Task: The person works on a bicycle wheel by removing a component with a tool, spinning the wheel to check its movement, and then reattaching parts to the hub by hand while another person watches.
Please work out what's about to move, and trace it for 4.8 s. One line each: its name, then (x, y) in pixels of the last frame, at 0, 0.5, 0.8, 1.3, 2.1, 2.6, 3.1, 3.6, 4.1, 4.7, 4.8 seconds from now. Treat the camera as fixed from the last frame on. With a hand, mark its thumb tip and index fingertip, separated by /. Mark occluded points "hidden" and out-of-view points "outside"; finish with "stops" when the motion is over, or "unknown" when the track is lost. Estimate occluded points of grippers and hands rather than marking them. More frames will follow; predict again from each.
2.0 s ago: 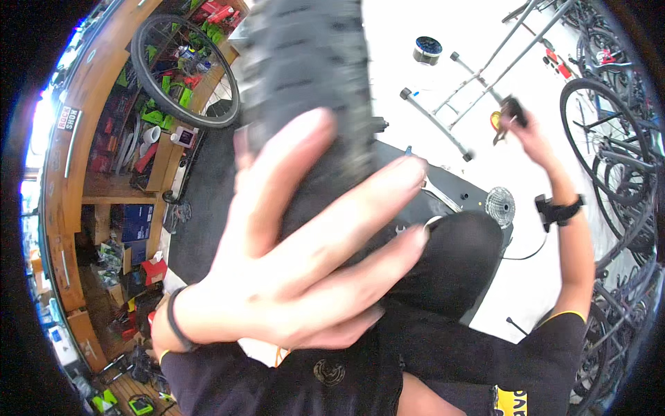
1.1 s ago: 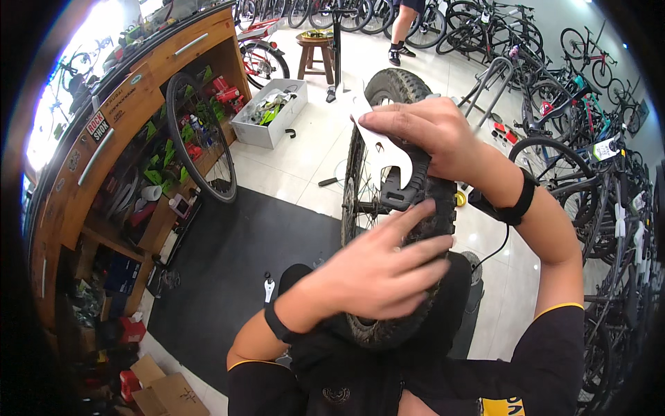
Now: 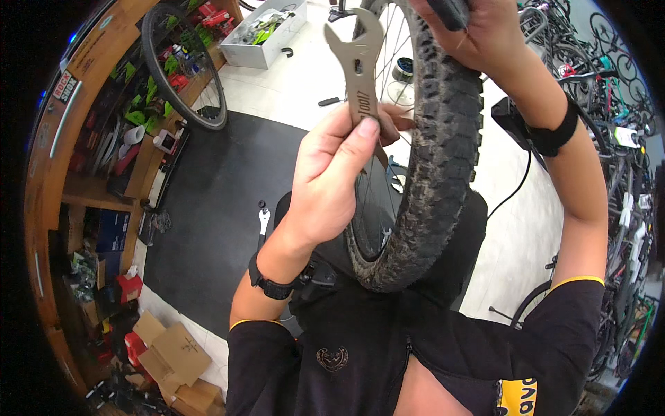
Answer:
bicycle wheel with knobby Maxxis tire: (416, 151) (416, 158) (412, 146) (396, 144) (402, 146) (376, 132) (368, 137) (379, 140) (383, 136) (392, 135) (391, 139)
flat silver double-ended cone wrench: (362, 94) (368, 99) (360, 101) (278, 13) (370, 114) (387, 137) (372, 138) (374, 129) (368, 137) (378, 129) hidden
black-handled cone wrench: (449, 12) (413, 0) outside (373, 58) (334, 132) (265, 121) (260, 144) (281, 138) (287, 142) (312, 155) (312, 157)
left hand: (378, 127)/(401, 128) (366, 106)/(391, 88) (363, 128)/(396, 114) (259, 18)/(297, 1) (425, 210)/(371, 91) (373, 185)/(259, 89) (350, 196)/(246, 106) (388, 197)/(244, 100) (397, 202)/(248, 102) (425, 229)/(305, 104) (423, 227)/(314, 104)
right hand: outside outside outside (372, 38)/(318, 29) outside (386, 135)/(386, 150) (367, 142)/(372, 136) (375, 136)/(375, 131) (370, 138)/(367, 143) (381, 142)/(385, 151) (381, 140)/(383, 149)

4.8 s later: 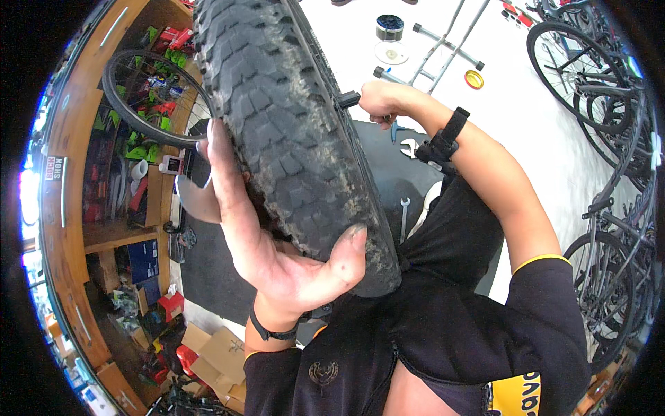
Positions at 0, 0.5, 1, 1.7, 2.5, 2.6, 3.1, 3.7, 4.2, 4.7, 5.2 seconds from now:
bicycle wheel with knobby Maxxis tire: (296, 135) (364, 129) (421, 97) (440, 102) (441, 102) (443, 104) (442, 101) (433, 106) (433, 108) stops
black-handled cone wrench: (199, 198) (285, 160) (308, 158) (309, 206) (307, 146) (308, 146) (311, 142) (307, 142) (311, 135) (314, 124) (310, 124)
left hand: (371, 233)/(204, 131) (418, 210)/(292, 91) (347, 228)/(335, 158) (308, 202)/(300, 188) (311, 165)/(300, 145) (312, 165)/(301, 146) (314, 156)/(307, 139) (313, 147)/(312, 124) (321, 138)/(313, 119) (322, 124)/(316, 111) (315, 115)/(312, 116)
right hand: (368, 109)/(373, 118) (360, 97)/(363, 101) (379, 103)/(386, 109) (400, 101)/(412, 110) (398, 96)/(413, 110) (399, 96)/(415, 111) (395, 94)/(414, 111) (374, 91)/(397, 110) (363, 87)/(389, 110) (367, 90)/(390, 111) (365, 95)/(390, 118)

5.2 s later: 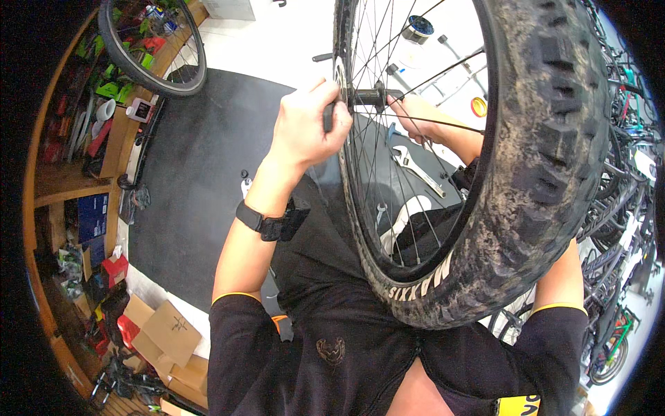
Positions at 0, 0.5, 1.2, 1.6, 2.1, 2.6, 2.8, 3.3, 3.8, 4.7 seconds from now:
bicycle wheel with knobby Maxxis tire: (457, 140) (465, 146) (458, 143) (462, 132) (462, 131) (457, 128) (462, 125) (453, 125) (447, 126) (454, 125)
flat silver double-ended cone wrench: (401, 108) (411, 110) (404, 107) (408, 104) (404, 102) (398, 103) (403, 102) (398, 105) (411, 98) (412, 116)
black-handled cone wrench: (330, 112) (347, 98) (331, 43) (335, 36) (333, 37) (320, 57) (325, 69) (304, 64) (289, 101) (298, 140)
left hand: (341, 105)/(337, 104) (356, 86)/(352, 88) (346, 34)/(338, 52) (350, 13)/(341, 41) (343, 10)/(334, 33) (333, 23)/(323, 47) (323, 45)/(321, 60) (297, 36)/(301, 52) (308, 99)/(307, 97) (327, 104)/(325, 113)
right hand: (386, 93)/(402, 125) (398, 95)/(414, 127) (391, 96)/(409, 129) (394, 96)/(412, 127) (390, 96)/(410, 129) (387, 98)/(407, 130) (388, 101)/(407, 129) (390, 105)/(404, 124) (406, 96)/(409, 98) (402, 96)/(404, 98)

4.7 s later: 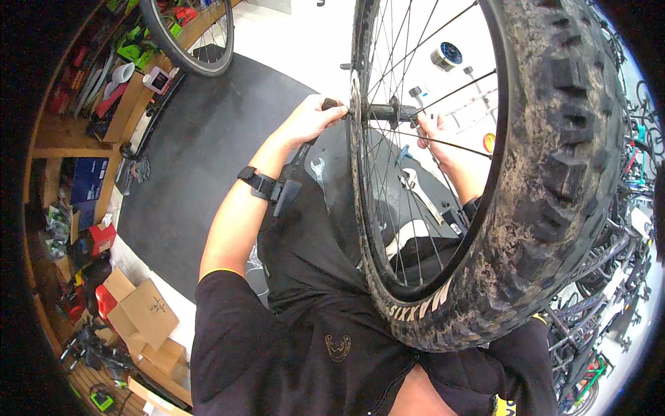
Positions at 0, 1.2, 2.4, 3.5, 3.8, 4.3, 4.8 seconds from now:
flat silver double-ended cone wrench: (427, 135) (430, 128) (433, 123) (438, 123) (438, 122) (446, 126) (441, 120)
black-handled cone wrench: (310, 140) (316, 140) (309, 137) (340, 102) (339, 100) (345, 96) (324, 127)
left hand: (346, 109)/(342, 118) (357, 107)/(351, 121) (356, 103)/(354, 105) (359, 108)/(357, 100) (358, 107)/(356, 100) (361, 102)/(359, 97) (357, 99)/(349, 108)
right hand: (420, 114)/(422, 116) (421, 108)/(418, 116) (427, 104)/(426, 114) (430, 109)/(426, 111) (428, 107)/(423, 108) (435, 109)/(433, 110) (430, 107)/(429, 114)

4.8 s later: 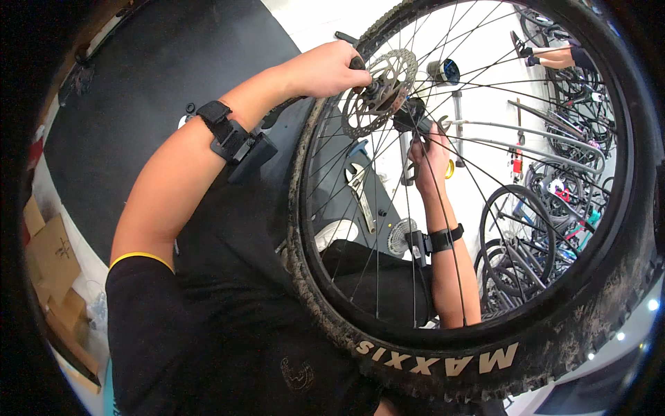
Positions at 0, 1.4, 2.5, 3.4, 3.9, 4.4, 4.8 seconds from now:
bicycle wheel with knobby Maxxis tire: (462, 177) (469, 177) (442, 172) (433, 172) (449, 167) (419, 116) (422, 129)
flat silver double-ended cone wrench: (436, 140) (434, 141) (414, 135) hidden hidden hidden hidden
black-handled cone wrench: (312, 92) (344, 72) (303, 88) (333, 69) (331, 67) (364, 50) (353, 48)
left hand: (368, 78)/(350, 83) (363, 84)/(366, 72) (359, 78)/(345, 84) (359, 78)/(355, 79) (381, 55)/(375, 58) (419, 48)/(410, 55) (412, 47)/(404, 53)
right hand: (432, 123)/(426, 128) (433, 121)/(425, 130) (422, 111)/(409, 122) (425, 113)/(413, 117) (439, 101)/(434, 101) (466, 96)/(452, 109) (457, 99)/(448, 104)

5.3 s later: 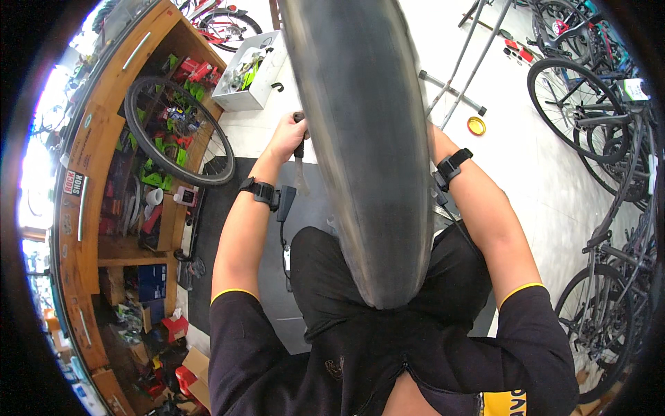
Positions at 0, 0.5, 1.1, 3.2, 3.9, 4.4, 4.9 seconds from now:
bicycle wheel with knobby Maxxis tire: (366, 140) (362, 138) (312, 132) (419, 114) (403, 129) (373, 141) (345, 145)
flat silver double-ended cone wrench: hidden hidden (388, 91) (401, 105) hidden hidden hidden
left hand: (316, 117)/(318, 124) (314, 118)/(318, 117) (309, 116)/(313, 112) (326, 115)/(327, 121) (311, 130)/(313, 135) (316, 123)/(317, 129) (311, 123)/(316, 120)
right hand: (377, 98)/(379, 105) (379, 96)/(381, 96) (377, 93)/(380, 87) (388, 104)/(389, 102) (368, 105)/(367, 100) (375, 102)/(377, 97) (374, 100)/(378, 95)

